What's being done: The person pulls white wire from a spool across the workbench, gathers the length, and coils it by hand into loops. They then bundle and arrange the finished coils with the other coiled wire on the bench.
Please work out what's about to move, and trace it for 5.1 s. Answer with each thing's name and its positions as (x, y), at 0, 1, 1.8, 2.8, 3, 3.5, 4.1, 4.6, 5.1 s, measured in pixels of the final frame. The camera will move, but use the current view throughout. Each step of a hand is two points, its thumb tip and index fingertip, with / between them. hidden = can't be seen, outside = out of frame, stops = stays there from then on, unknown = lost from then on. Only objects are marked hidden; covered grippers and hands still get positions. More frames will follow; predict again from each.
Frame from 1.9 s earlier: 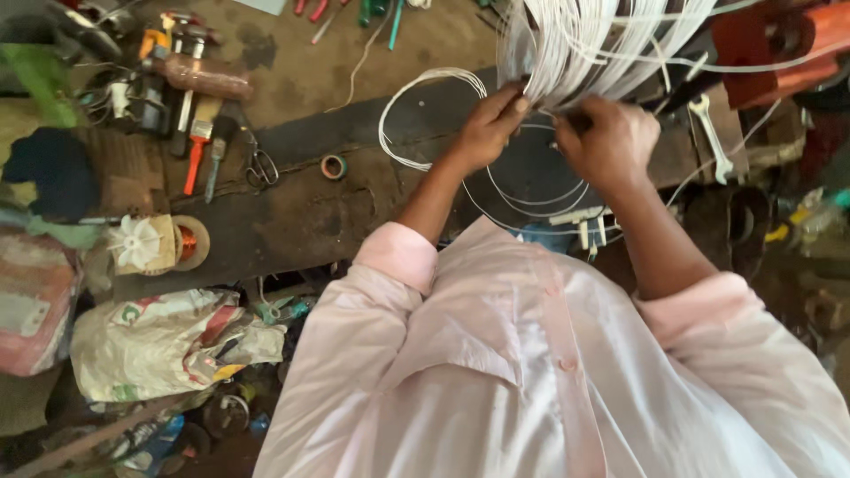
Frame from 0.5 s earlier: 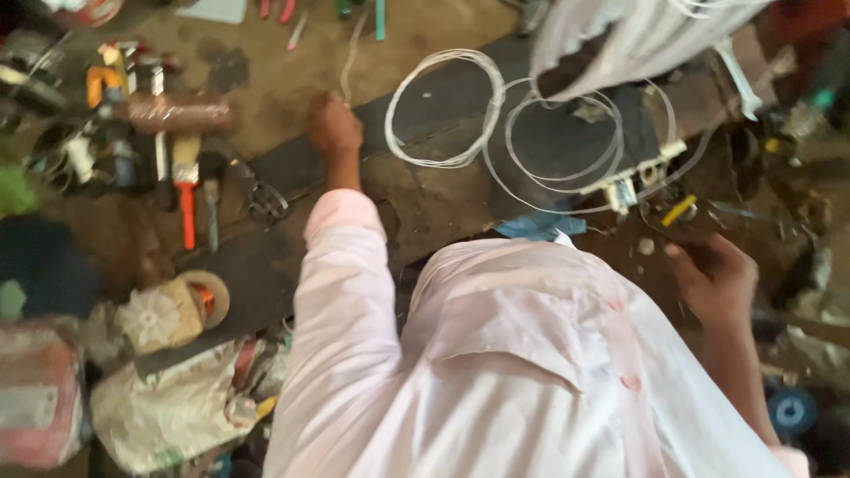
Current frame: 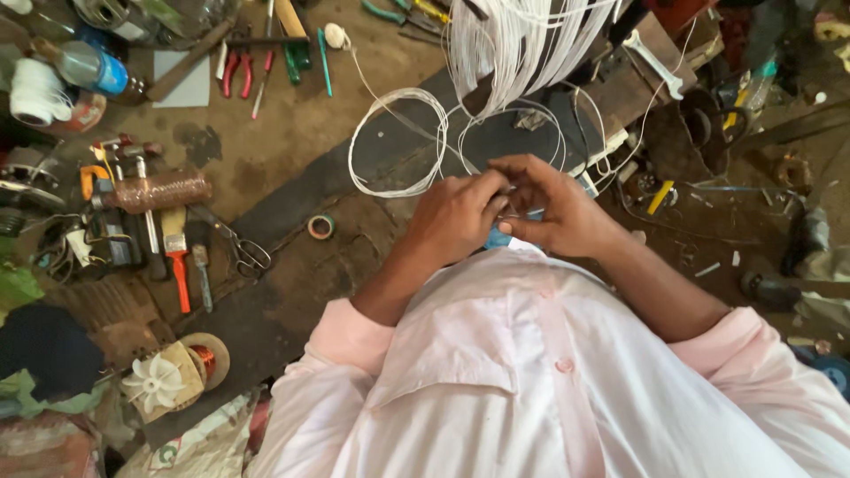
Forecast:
thin white tying string: (422, 131) (552, 147) (605, 151) (517, 115) (533, 103) (569, 131) (569, 140) (585, 153) (585, 157)
left hand: (503, 203)/(500, 193) (540, 204)/(528, 202) (569, 222)/(551, 218) (544, 199)/(525, 196) (539, 194)/(526, 193) (531, 199)/(523, 195) (547, 204)/(533, 202) (554, 213)/(539, 209) (548, 209)/(532, 207)
right hand: (500, 227)/(491, 170) (657, 263)/(679, 242) (574, 244)/(586, 201) (536, 218)/(541, 185) (541, 211)/(545, 195) (547, 213)/(552, 201) (608, 317)/(622, 318) (597, 339)/(607, 339) (695, 414)/(758, 429)

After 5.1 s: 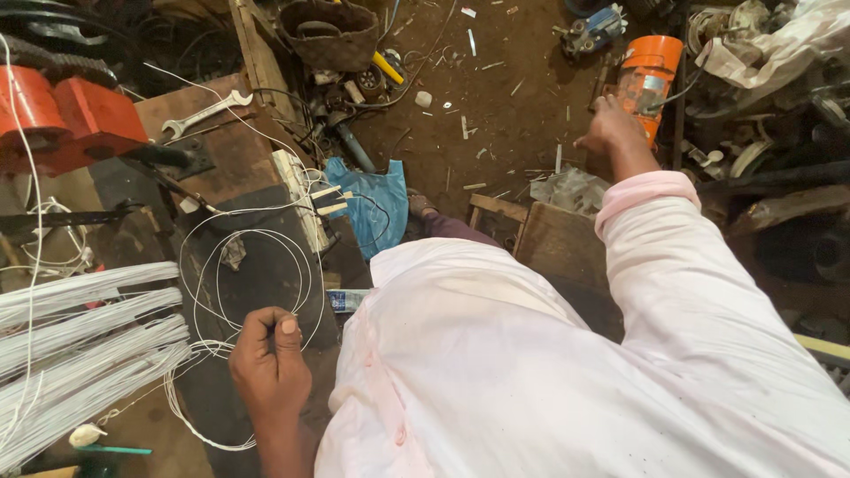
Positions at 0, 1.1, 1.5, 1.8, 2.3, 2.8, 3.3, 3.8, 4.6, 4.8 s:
thin white tying string: (179, 372) (210, 344) (202, 343) (198, 352) (194, 352) (194, 348) (202, 350) (215, 326) (138, 406) (146, 403)
left hand: (290, 314)/(288, 320) (317, 243)/(310, 246) (280, 309)/(275, 314) (276, 310)/(271, 316) (277, 300)/(270, 307) (275, 297)/(269, 306) (286, 294)/(282, 300) (293, 309)/(289, 316) (264, 331)/(262, 338) (258, 359)/(260, 365)
right hand: (573, 147)/(602, 94) (539, 322)/(544, 323) (552, 121)/(588, 84) (528, 166)/(550, 160) (562, 125)/(592, 95) (555, 129)/(575, 106) (538, 130)/(544, 134) (549, 106)/(591, 73) (314, 322)/(267, 314) (280, 329)/(268, 325)

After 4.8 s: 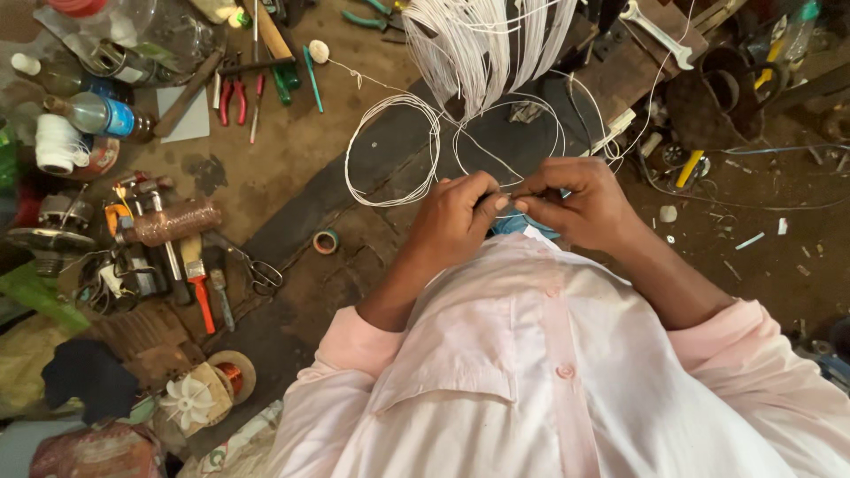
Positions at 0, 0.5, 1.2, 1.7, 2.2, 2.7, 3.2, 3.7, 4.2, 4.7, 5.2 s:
thin white tying string: (432, 116) (396, 107) (482, 149) (505, 112) (494, 110) (489, 123) (486, 117) (487, 114) (478, 126) (459, 124) (497, 114)
large bundle of white wire coils: (486, 45) (486, 45) (486, 45) (486, 45) (487, 23) (492, 31) (486, 46) (488, 43) (492, 48) (484, 57) (486, 59)
left hand: (506, 198)/(493, 200) (495, 191)/(481, 195) (385, 472)/(394, 446) (418, 229)/(409, 223) (478, 102)/(460, 96) (476, 107)/(466, 99) (485, 109)/(469, 69) (472, 104)/(478, 71) (475, 123)/(482, 122) (472, 129)/(475, 137) (485, 116)/(476, 102)
right hand: (524, 203)/(523, 191) (501, 206)/(488, 181) (518, 151)/(522, 148) (531, 116)/(535, 113) (530, 123)/(534, 118) (511, 131)/(518, 129) (502, 111)/(512, 110) (495, 104)/(501, 104) (501, 125)/(503, 119) (485, 145)/(459, 119) (513, 115)/(534, 98)

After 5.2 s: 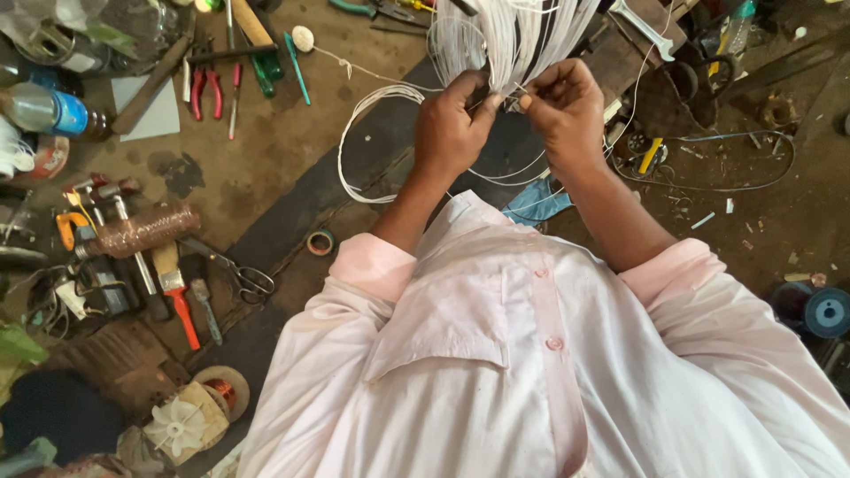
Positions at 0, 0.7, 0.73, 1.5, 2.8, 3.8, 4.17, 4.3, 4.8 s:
thin white tying string: (507, 96) (491, 97) (490, 98) (492, 104) (492, 122) (491, 117) (486, 114) (487, 115) (497, 115)
large bundle of white wire coils: (507, 37) (504, 37) (503, 37) (508, 41) (493, 56) (494, 55) (493, 55) (489, 60) (491, 62)
left hand: (498, 97)/(488, 83) (494, 95)/(483, 83) (494, 95)/(483, 83) (483, 111)/(481, 74) (484, 109)/(487, 114) (488, 101)/(477, 104) (489, 103)/(476, 96) (487, 99)/(476, 96) (489, 117)/(492, 106)
right hand: (521, 96)/(542, 80) (510, 161)/(518, 106) (509, 160)/(517, 105) (524, 125)/(508, 99) (495, 139)/(500, 135) (499, 130)/(506, 127) (494, 123)/(499, 119) (492, 125)/(497, 121) (498, 120)/(500, 115)

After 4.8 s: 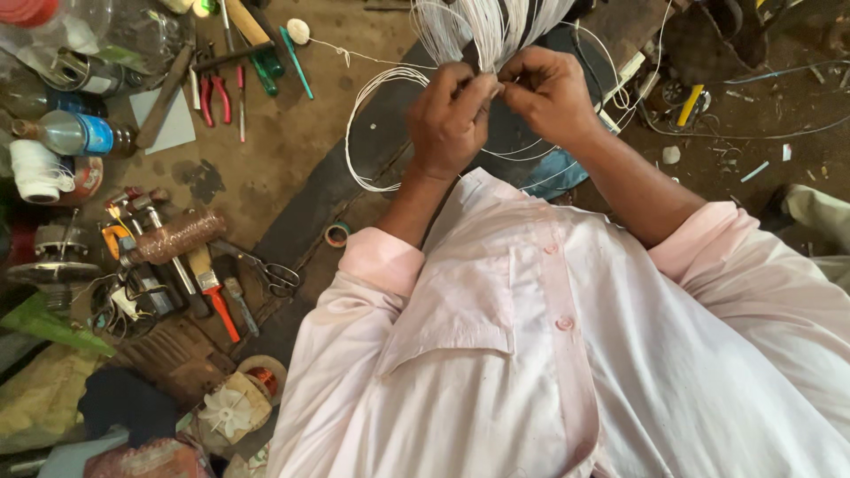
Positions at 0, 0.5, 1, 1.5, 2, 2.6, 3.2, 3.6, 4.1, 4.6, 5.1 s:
thin white tying string: (499, 85) (495, 83) (496, 75) (494, 74) (490, 79) (478, 72) (491, 76) (441, 73) (431, 65) (424, 63) (421, 64)
large bundle of white wire coils: (489, 27) (489, 24) (486, 24) (487, 28) (489, 20) (484, 28) (494, 15) outside outside stops
left hand: (489, 88)/(490, 77) (481, 99)/(487, 74) (484, 88)/(489, 66) (487, 88)/(483, 73) (484, 86)/(480, 72) (460, 81)/(444, 67) (477, 81)/(477, 77) (472, 80)/(477, 65) (462, 80)/(462, 73) (457, 75)/(457, 64) (465, 79)/(467, 64)
right hand: (503, 89)/(505, 83) (497, 96)/(500, 80) (501, 83)/(505, 76) (497, 79)/(504, 75) (494, 82)/(500, 75) (520, 61)/(532, 63) (511, 86)/(513, 78) (488, 100)/(489, 88) (489, 92)/(486, 79) (488, 93)/(477, 74) (487, 87)/(485, 75)

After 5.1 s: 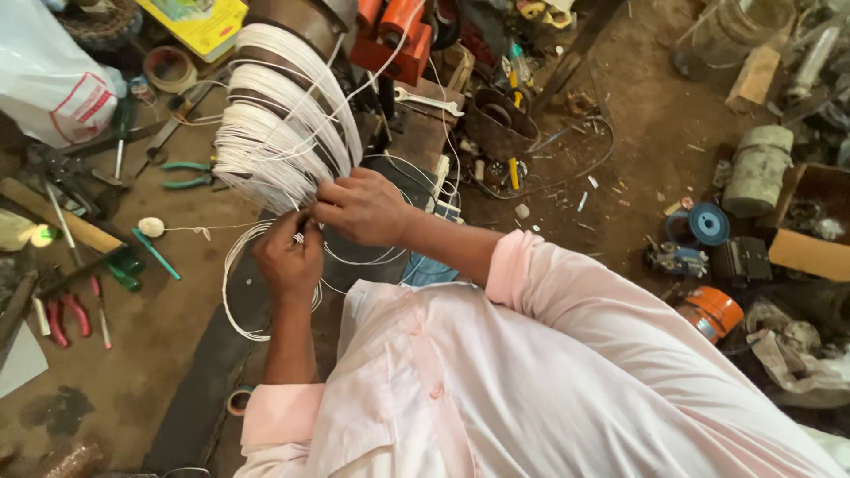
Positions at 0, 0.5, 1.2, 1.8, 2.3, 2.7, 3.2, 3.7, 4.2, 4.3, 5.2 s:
thin white tying string: (266, 223) (261, 224) (272, 223) (267, 222) (281, 224) (300, 222) (331, 204) (350, 196) (356, 199) (363, 197) (362, 188)
left hand: (309, 222)/(306, 211) (309, 218)/(311, 214) (319, 233)/(329, 230) (311, 212)/(319, 215) (369, 242)/(366, 228) (389, 222)/(388, 224) (407, 210)/(401, 214) (433, 201)/(425, 195) (434, 206)/(428, 203) (431, 211)/(424, 211) (422, 211)/(417, 208)
right hand: (327, 222)/(321, 214) (326, 224)/(328, 214) (333, 226)/(331, 228) (334, 280)/(329, 274) (371, 241)/(373, 240) (400, 227)/(399, 227) (422, 218)/(419, 211) (440, 202)/(437, 197) (445, 208)/(446, 206) (444, 210)/(443, 208) (437, 209)/(434, 206)

